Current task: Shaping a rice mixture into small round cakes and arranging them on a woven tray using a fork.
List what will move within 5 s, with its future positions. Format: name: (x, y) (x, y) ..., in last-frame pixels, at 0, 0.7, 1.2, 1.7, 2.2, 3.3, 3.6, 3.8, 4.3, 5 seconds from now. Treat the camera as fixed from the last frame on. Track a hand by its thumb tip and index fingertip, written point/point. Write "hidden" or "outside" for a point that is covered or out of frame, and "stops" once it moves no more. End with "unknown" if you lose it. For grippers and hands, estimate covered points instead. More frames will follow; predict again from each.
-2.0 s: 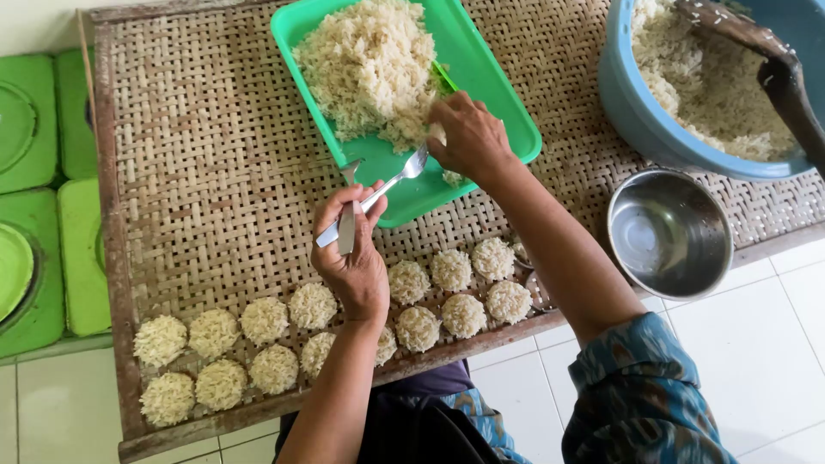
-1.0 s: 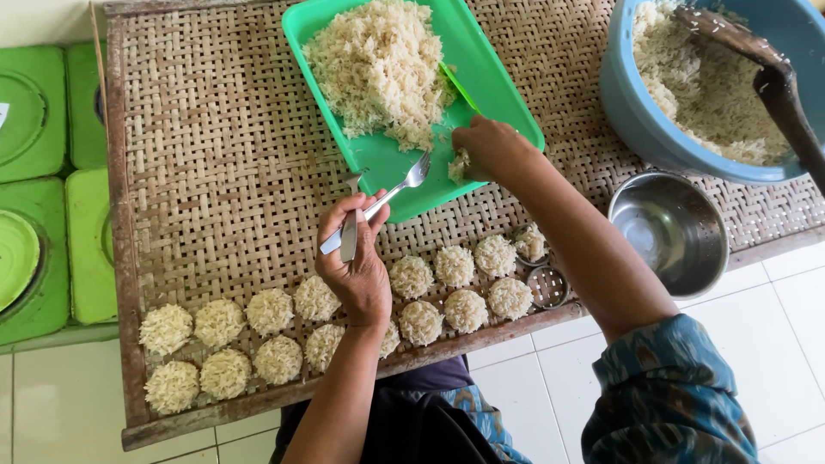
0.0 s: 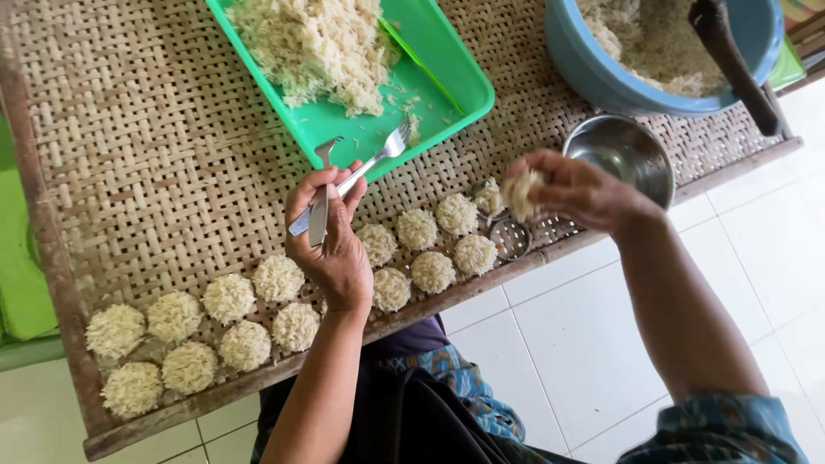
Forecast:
shiny metal fork: (351, 179) (386, 191) (434, 219) (471, 235) (530, 257) (519, 252) (481, 242) (494, 245) (509, 246) (519, 237)
darker metal fork: (321, 196) (358, 205) (422, 230) (477, 244) (610, 294) (624, 276) (627, 276) (612, 273) (612, 266) (599, 263)
small clump of sticky rice: (521, 193) (509, 234) (509, 234) (530, 237) stops
left hand: (332, 185)/(334, 171) (370, 195)/(372, 182) (425, 216)/(437, 209) (468, 235)/(484, 226) (535, 262)/(552, 234) (513, 246)/(526, 238) (472, 236)/(485, 228) (489, 240)/(499, 234) (509, 242)/(521, 236) (517, 234)/(527, 227)
right hand: (531, 194)/(509, 177) (512, 239)/(512, 232) (523, 237)/(525, 235) (536, 233)/(545, 216) (598, 286)/(580, 283) (642, 280)/(635, 277) (647, 279)/(639, 274) (641, 281)/(631, 277) (626, 272)/(614, 266) (614, 271)/(603, 267)

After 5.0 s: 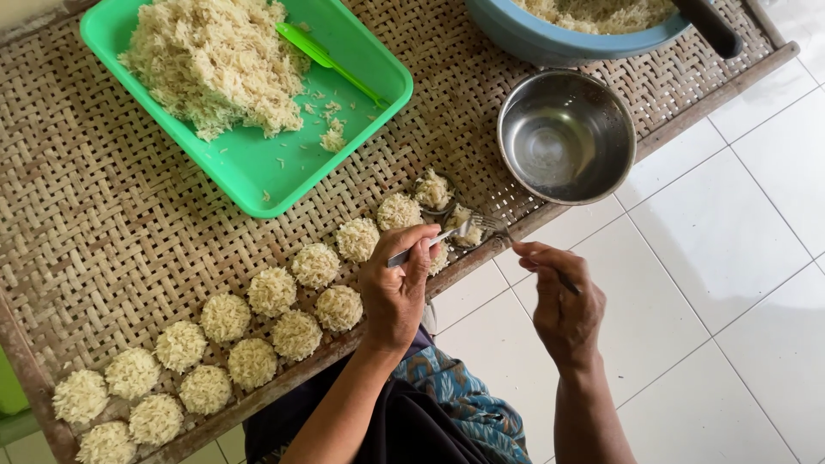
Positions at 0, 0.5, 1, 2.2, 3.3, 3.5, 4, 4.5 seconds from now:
shiny metal fork: (432, 241) (424, 239) (408, 235) (424, 245) (420, 238) (422, 240) (396, 245) (408, 253)
left hand: (430, 239)/(439, 229) (414, 236)/(426, 224) (399, 233)/(410, 219) (413, 240)/(423, 233) (409, 231)/(419, 224) (405, 235)/(416, 227) (373, 246)/(387, 236) (398, 246)/(408, 238)
right hand: (541, 259)/(532, 256) (536, 256)/(526, 253) (545, 256)/(534, 250) (530, 249)/(521, 245) (554, 253)/(544, 251) (545, 256)/(535, 254) (539, 248)/(527, 247) (566, 248)/(556, 248)

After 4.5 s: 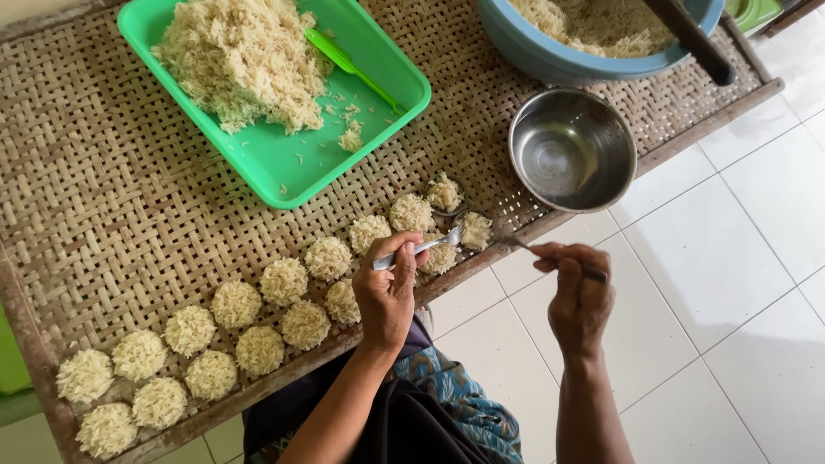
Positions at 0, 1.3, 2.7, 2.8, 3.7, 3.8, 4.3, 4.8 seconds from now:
darker metal fork: (541, 253) (535, 251) (537, 249) (536, 246) (529, 248) (522, 245) (537, 249) (541, 246)
right hand: (568, 252)/(559, 251) (554, 252)/(546, 253) (561, 243)/(550, 245) (563, 241)/(551, 243) (553, 248)/(541, 249) (544, 244)/(534, 247) (558, 248)/(548, 248) (561, 244)/(550, 243)

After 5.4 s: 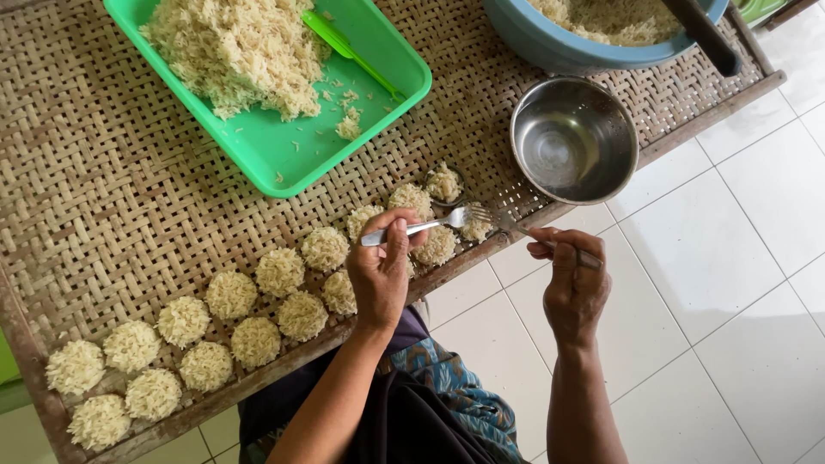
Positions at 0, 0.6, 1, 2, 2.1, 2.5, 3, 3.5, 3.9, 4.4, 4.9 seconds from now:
shiny metal fork: (416, 228) (411, 244) (434, 240) (404, 234) (407, 235) (412, 239) (410, 237) (432, 235) (434, 241) (419, 229) (418, 236)
darker metal fork: (536, 237) (552, 243) (545, 240) (544, 243) (545, 245) (541, 244) (529, 228) (558, 238) (551, 245) (540, 240) (537, 241)
left hand: (401, 222)/(412, 216) (398, 237)/(410, 231) (425, 232)/(435, 225) (387, 228)/(400, 220) (390, 228)/(403, 220) (400, 228)/(412, 223) (397, 229)/(408, 222) (426, 224)/(435, 220) (428, 230)/(438, 225) (409, 220)/(422, 214) (408, 225)/(420, 221)
right hand: (565, 237)/(553, 238) (588, 242)/(573, 240) (575, 240)/(561, 237) (571, 242)/(560, 243) (574, 244)/(561, 245) (566, 242)/(555, 243) (556, 226)/(544, 226) (580, 230)/(567, 232) (575, 240)/(559, 240) (560, 240)/(547, 239) (559, 241)/(547, 241)

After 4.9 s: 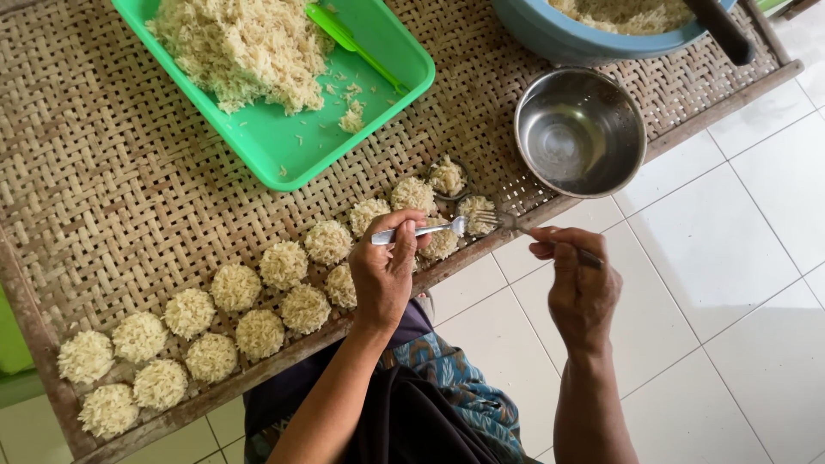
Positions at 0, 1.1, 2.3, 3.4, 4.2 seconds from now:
shiny metal fork: (420, 232) (388, 201) (412, 194) (377, 189) (373, 192)
darker metal fork: (540, 237) (541, 219) (515, 202) (494, 180) (481, 185)
left hand: (410, 221)/(422, 217) (373, 190)/(382, 181) (404, 184)/(413, 175) (356, 182)/(367, 172) (353, 188)/(363, 177)
right hand: (562, 238)/(550, 238) (559, 214)/(545, 212) (525, 198)/(515, 197) (516, 161)/(507, 172) (495, 177)/(488, 179)

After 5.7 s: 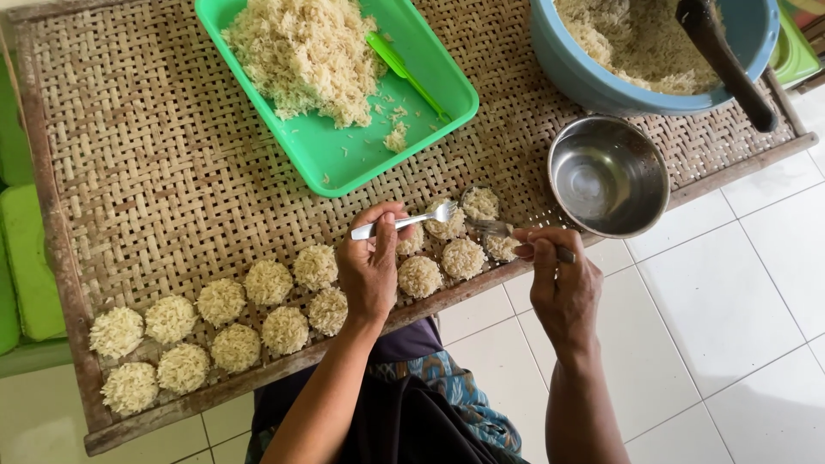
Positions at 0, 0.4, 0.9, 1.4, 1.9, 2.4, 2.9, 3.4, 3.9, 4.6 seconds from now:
shiny metal fork: (405, 223) (417, 234) (411, 224) (419, 218) (436, 219) (436, 217) (439, 218) (437, 210) (416, 216) (444, 218)
darker metal fork: (522, 237) (512, 236) (505, 230) (516, 214) (545, 225) (544, 221) (548, 231) (546, 229) (525, 228) (539, 231)
left hand: (391, 217)/(401, 207) (402, 227)/(413, 220) (397, 219)/(408, 208) (409, 211)/(416, 202) (427, 210)/(436, 201) (423, 210)/(433, 202) (429, 209)/(438, 202) (426, 201)/(434, 194) (403, 209)/(412, 200) (432, 208)/(441, 203)
right hand: (539, 234)/(531, 239) (530, 232)/(520, 236) (519, 228)/(508, 233) (537, 211)/(526, 214) (580, 219)/(563, 220) (573, 216)/(558, 218) (574, 223)/(559, 226) (576, 223)/(559, 225) (554, 224)/(540, 227) (563, 226)/(550, 230)

